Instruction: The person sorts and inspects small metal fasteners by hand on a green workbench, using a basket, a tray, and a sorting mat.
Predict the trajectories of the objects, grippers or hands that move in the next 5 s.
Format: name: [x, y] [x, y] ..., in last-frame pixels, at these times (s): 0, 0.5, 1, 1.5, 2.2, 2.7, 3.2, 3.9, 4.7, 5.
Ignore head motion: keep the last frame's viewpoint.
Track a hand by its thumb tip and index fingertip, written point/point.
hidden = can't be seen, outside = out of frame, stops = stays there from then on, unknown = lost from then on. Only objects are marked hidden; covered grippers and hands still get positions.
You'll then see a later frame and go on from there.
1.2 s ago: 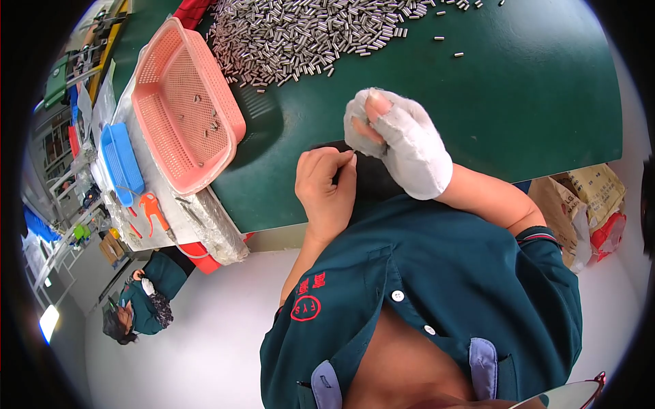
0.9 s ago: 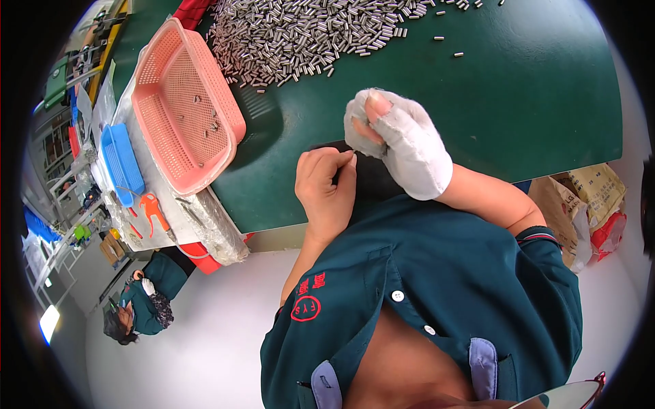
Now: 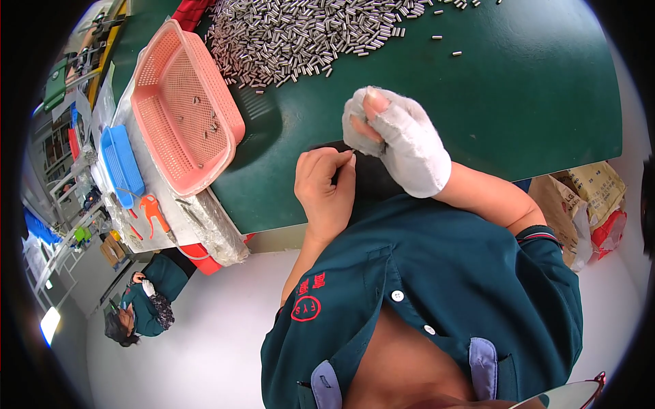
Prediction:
flat metal file: hidden [380, 113] [412, 145] [421, 116] [434, 105] [421, 109] [420, 107] [400, 124] [377, 124] [372, 135]
small metal pin: [354, 152] [355, 151] [355, 149] [356, 149] [356, 147] [355, 150] [356, 151] [342, 152] [323, 155] [322, 160]
left hand: [348, 160]/[345, 159] [349, 155]/[346, 155] [352, 156]/[349, 158] [352, 157]/[350, 158] [352, 154]/[349, 155] [350, 158]/[349, 156] [351, 159]/[349, 156] [348, 161]/[348, 158] [320, 160]/[315, 160] [317, 166]/[310, 164]
right hand: [365, 88]/[368, 134] [331, 119]/[338, 128] [382, 148]/[381, 141] [435, 100]/[413, 105] [385, 85]/[393, 121] [379, 83]/[393, 131] [376, 80]/[393, 129] [348, 103]/[353, 135] [335, 152]/[334, 150] [329, 164]/[327, 159]

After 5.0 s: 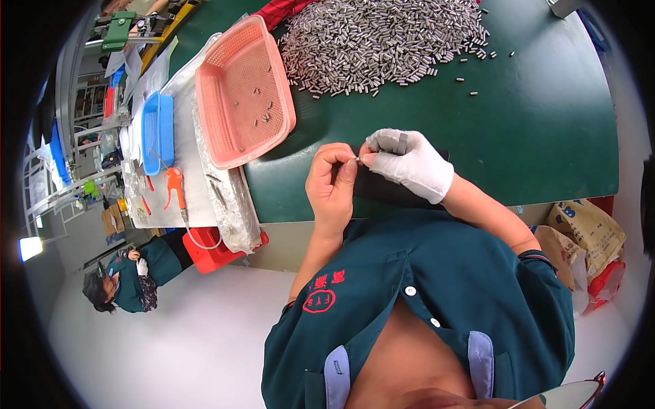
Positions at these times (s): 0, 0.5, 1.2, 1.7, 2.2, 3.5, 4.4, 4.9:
flat metal file: [402, 143] [398, 145] [406, 155] [402, 154] [426, 133] [408, 140] [408, 134] [406, 151]
small metal pin: [357, 160] [354, 156] [241, 89] stops
left hand: [354, 160]/[349, 158] [344, 155]/[338, 154] [355, 95]/[350, 91] [365, 103]/[360, 99] [360, 111]/[356, 109] [360, 155]/[361, 148] [360, 149]/[361, 142] [370, 163]/[365, 161]
right hand: [365, 159]/[363, 158] [366, 158]/[366, 158] [377, 167]/[378, 166] [375, 164]/[376, 163] [385, 133]/[384, 138] [373, 150]/[373, 155] [372, 144]/[372, 150] [379, 160]/[379, 162]

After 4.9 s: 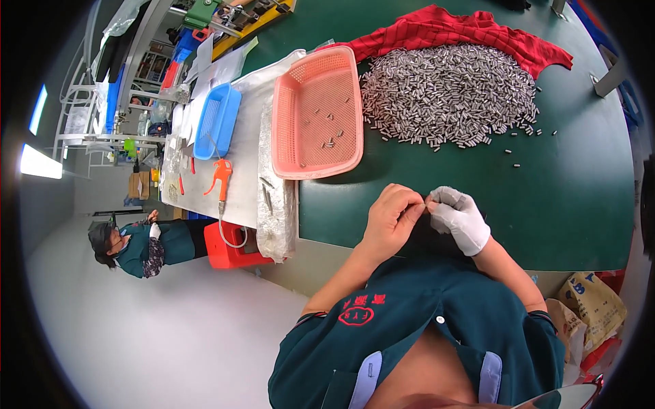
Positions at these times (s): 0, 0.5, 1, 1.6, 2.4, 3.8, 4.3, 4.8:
flat metal file: [453, 201] [452, 199] [450, 202] [489, 185] [483, 181] [479, 179] [490, 183] [455, 191]
right hand: [429, 205]/[428, 207] [424, 199]/[424, 204] [425, 203]/[422, 204] [472, 162]/[466, 191] [466, 156]/[460, 188] [463, 157]/[455, 183] [467, 165]/[469, 188] [428, 194]/[426, 197]

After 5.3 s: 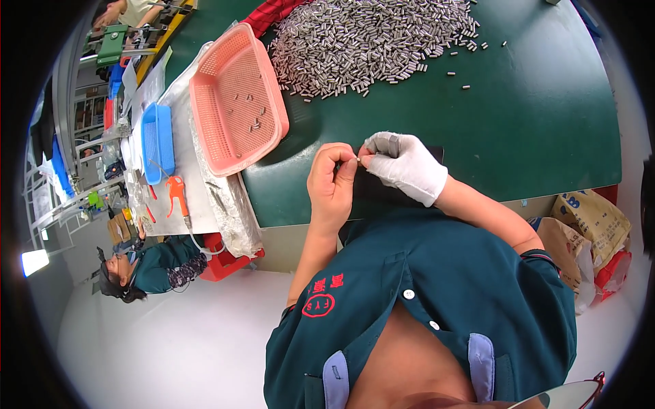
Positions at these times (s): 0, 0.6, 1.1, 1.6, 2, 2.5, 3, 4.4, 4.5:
flat metal file: [394, 146] [408, 144] [410, 141] [410, 140] [415, 129] [407, 136] [406, 139] [410, 131] [408, 129]
small metal pin: hidden hidden hidden hidden [354, 123] [367, 144] stops
left hand: [355, 158]/[350, 158] [334, 106]/[330, 100] [348, 96]/[342, 91] [347, 111]/[343, 108] [351, 124]/[347, 122] [364, 144]/[361, 142] [362, 146]/[359, 144] [370, 150]/[365, 140] [370, 151]/[365, 139]
right hand: [362, 157]/[362, 159] [376, 154]/[376, 158] [376, 149]/[375, 153] [377, 148]/[376, 152] [382, 132]/[379, 135] [372, 142]/[371, 146] [371, 146]/[369, 148] [377, 136]/[378, 143] [378, 136]/[379, 143]

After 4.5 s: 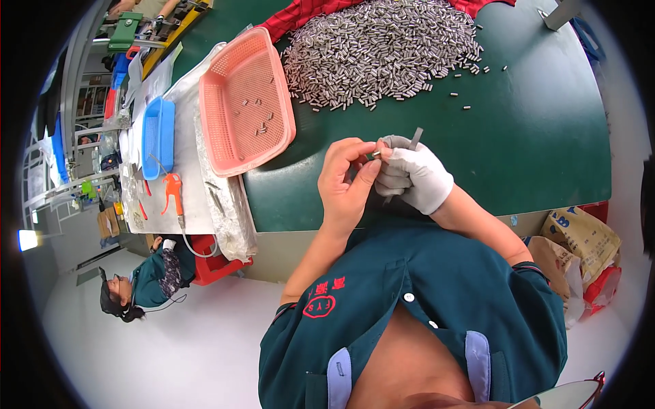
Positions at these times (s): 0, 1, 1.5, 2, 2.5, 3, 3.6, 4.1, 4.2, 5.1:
flat metal file: [413, 142] [410, 154] [409, 153] [432, 140] [433, 140] [430, 139] [422, 137] [414, 139] [412, 144] [396, 157]
small metal pin: [376, 154] [369, 164] [369, 164] [374, 173] [375, 174] [376, 174] [376, 175] [371, 174] [370, 173] [358, 172]
left hand: [375, 161]/[371, 148] [364, 168]/[362, 161] [365, 170]/[361, 164] [370, 176]/[369, 168] [369, 179]/[368, 174] [370, 180]/[369, 174] [371, 181]/[370, 174] [371, 181]/[370, 175] [371, 180]/[370, 174] [355, 171]/[351, 170]
right hand: [385, 147]/[384, 153] [373, 161]/[373, 165] [378, 158]/[376, 161] [403, 119]/[401, 148] [408, 118]/[407, 149] [404, 119]/[405, 152] [393, 119]/[390, 146] [383, 124]/[382, 148] [377, 126]/[379, 149] [367, 169]/[365, 170]

